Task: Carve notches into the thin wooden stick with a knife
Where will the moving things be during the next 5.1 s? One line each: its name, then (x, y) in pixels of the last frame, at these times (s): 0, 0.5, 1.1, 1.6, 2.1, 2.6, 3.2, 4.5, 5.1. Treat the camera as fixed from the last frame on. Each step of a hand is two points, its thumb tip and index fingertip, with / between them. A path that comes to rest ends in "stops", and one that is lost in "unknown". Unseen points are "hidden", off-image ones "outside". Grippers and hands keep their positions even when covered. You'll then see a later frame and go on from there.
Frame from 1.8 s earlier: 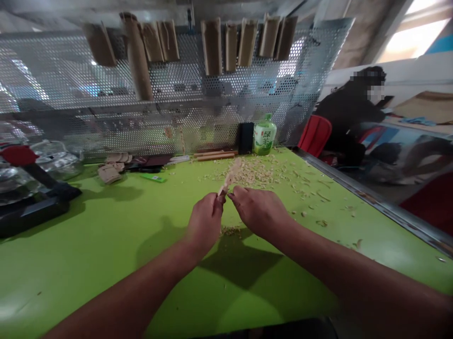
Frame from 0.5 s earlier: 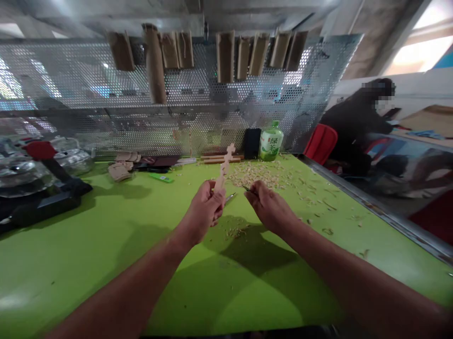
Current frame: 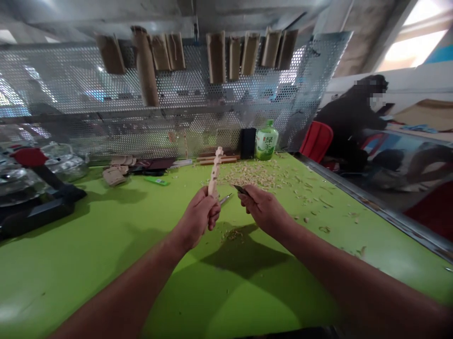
thin notched wooden stick: (214, 174) (219, 182) (230, 183) (233, 184) (232, 184) (232, 185) (231, 185) (214, 172) (219, 176)
orange utility knife: (243, 191) (246, 192) (237, 198) (236, 198) (236, 199) (236, 199) (235, 200) (251, 183) (250, 187)
left hand: (219, 195)/(216, 199) (220, 195)/(225, 197) (231, 200)/(228, 206) (233, 203)/(229, 209) (232, 203)/(227, 209) (232, 203)/(227, 210) (230, 204)/(224, 216) (214, 189)/(215, 199) (219, 194)/(230, 197)
right hand: (240, 196)/(245, 204) (242, 196)/(245, 203) (236, 202)/(243, 211) (235, 202)/(243, 212) (235, 203)/(242, 212) (235, 203)/(242, 211) (236, 203)/(240, 209) (247, 188)/(250, 195) (245, 189)/(249, 200)

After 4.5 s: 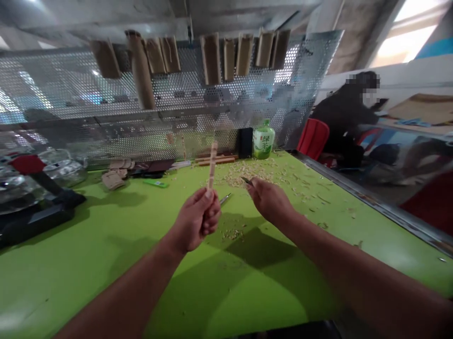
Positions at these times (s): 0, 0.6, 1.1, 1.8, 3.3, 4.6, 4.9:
thin notched wooden stick: (212, 172) (216, 177) (225, 181) (228, 183) (229, 185) (217, 176) (219, 181)
orange utility knife: (249, 183) (247, 187) (240, 194) (233, 201) (232, 204) (243, 186) (241, 191)
left hand: (212, 190)/(214, 200) (218, 194)/(228, 197) (226, 202)/(226, 201) (231, 205)/(229, 210) (231, 206)/(226, 216) (221, 200)/(220, 198) (223, 198)/(225, 199)
right hand: (244, 187)/(248, 194) (243, 189)/(247, 199) (237, 198)/(242, 205) (232, 204)/(238, 211) (235, 205)/(239, 211) (240, 189)/(245, 194) (238, 194)/(242, 201)

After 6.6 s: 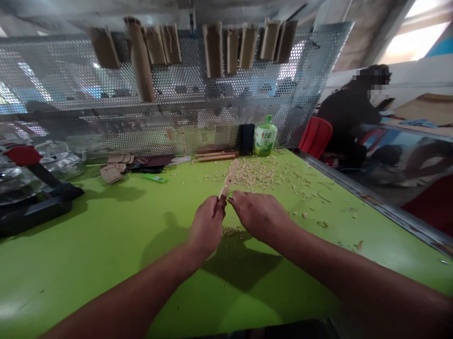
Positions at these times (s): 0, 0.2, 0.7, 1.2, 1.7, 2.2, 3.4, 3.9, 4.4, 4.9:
thin notched wooden stick: (227, 184) (227, 184) (227, 179) (209, 169) (217, 173) (228, 179) (229, 179) (226, 178) (109, 126) (220, 177)
orange utility knife: (230, 199) (230, 198) (230, 194) (245, 184) (239, 188) (232, 195) (231, 195) (230, 196) (244, 186) (244, 186)
left hand: (222, 200)/(222, 213) (223, 199)/(222, 213) (224, 196)/(224, 208) (211, 187)/(214, 191) (222, 194)/(221, 199) (228, 199)/(224, 208) (228, 199)/(225, 208) (223, 198)/(220, 213) (170, 173)/(172, 183) (218, 193)/(225, 195)
right hand: (234, 202)/(236, 206) (234, 201)/(236, 205) (234, 198)/(239, 203) (240, 188)/(246, 194) (236, 193)/(240, 200) (232, 199)/(234, 203) (232, 199)/(238, 206) (232, 201)/(238, 207) (243, 191)/(246, 199) (240, 189)/(244, 194)

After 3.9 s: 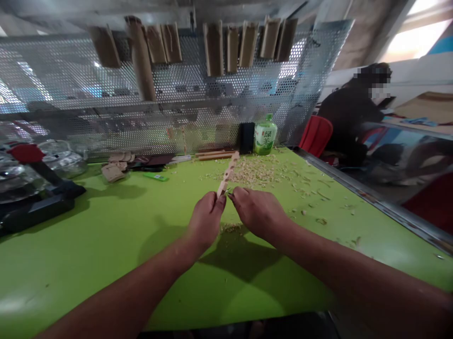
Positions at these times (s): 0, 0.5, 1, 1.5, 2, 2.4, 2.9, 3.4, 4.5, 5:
thin notched wooden stick: (226, 176) (111, 124) (220, 174) (229, 180) (229, 180) (229, 180) (230, 181) (228, 181) (227, 178) (212, 171)
orange utility knife: (230, 194) (244, 184) (244, 184) (233, 192) (231, 194) (231, 194) (231, 194) (231, 196) (231, 193) (247, 180)
left hand: (223, 195)/(220, 210) (171, 170)/(173, 180) (218, 191)/(225, 193) (225, 199)/(223, 210) (226, 199)/(225, 210) (226, 199)/(225, 210) (226, 200)/(226, 210) (222, 200)/(222, 211) (219, 191)/(221, 198) (213, 187)/(214, 188)
right hand: (232, 198)/(238, 204) (242, 189)/(246, 197) (240, 187)/(243, 192) (232, 197)/(238, 203) (231, 198)/(237, 204) (230, 198)/(237, 205) (230, 197)/(236, 204) (233, 200)/(237, 204) (236, 195)/(242, 202) (244, 183)/(249, 190)

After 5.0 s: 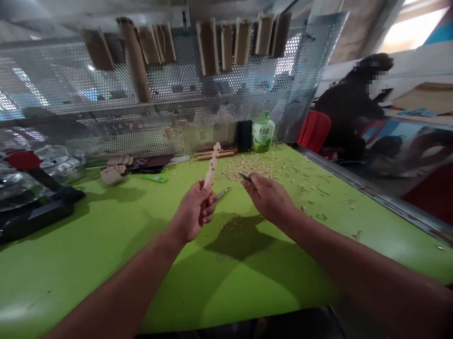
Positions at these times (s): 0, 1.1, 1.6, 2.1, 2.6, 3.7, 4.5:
thin notched wooden stick: (211, 170) (230, 181) (227, 181) (205, 174) (210, 179) (228, 185) (230, 185)
orange utility knife: (247, 179) (246, 183) (245, 186) (249, 184) (249, 185) (235, 194) (234, 195)
left hand: (213, 187)/(214, 187) (232, 200)/(233, 196) (226, 197)/(227, 199) (205, 186)/(212, 196) (209, 187)/(217, 201) (229, 197)/(226, 212) (231, 201)/(227, 214)
right hand: (244, 181)/(249, 188) (241, 187)/(246, 195) (239, 189)/(246, 196) (240, 186)/(246, 193) (239, 187)/(247, 193) (233, 198)/(240, 206) (233, 198)/(240, 205)

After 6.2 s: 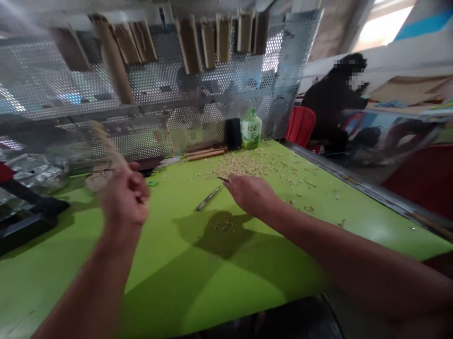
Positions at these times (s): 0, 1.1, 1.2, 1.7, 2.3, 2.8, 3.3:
thin notched wooden stick: hidden (215, 177) (215, 178) (213, 176) (204, 175) (193, 169) (203, 183)
orange utility knife: (226, 181) (213, 185) (210, 188) (211, 188) (240, 185) (233, 201) (233, 201)
slim silver craft knife: (210, 197) (210, 197) (210, 197) (210, 197) (210, 197) (196, 209) (215, 181)
right hand: (230, 182)/(236, 189) (225, 190)/(235, 197) (224, 192)/(233, 198) (225, 190)/(232, 195) (243, 183)/(243, 177) (218, 198)/(207, 199) (233, 177)/(228, 171)

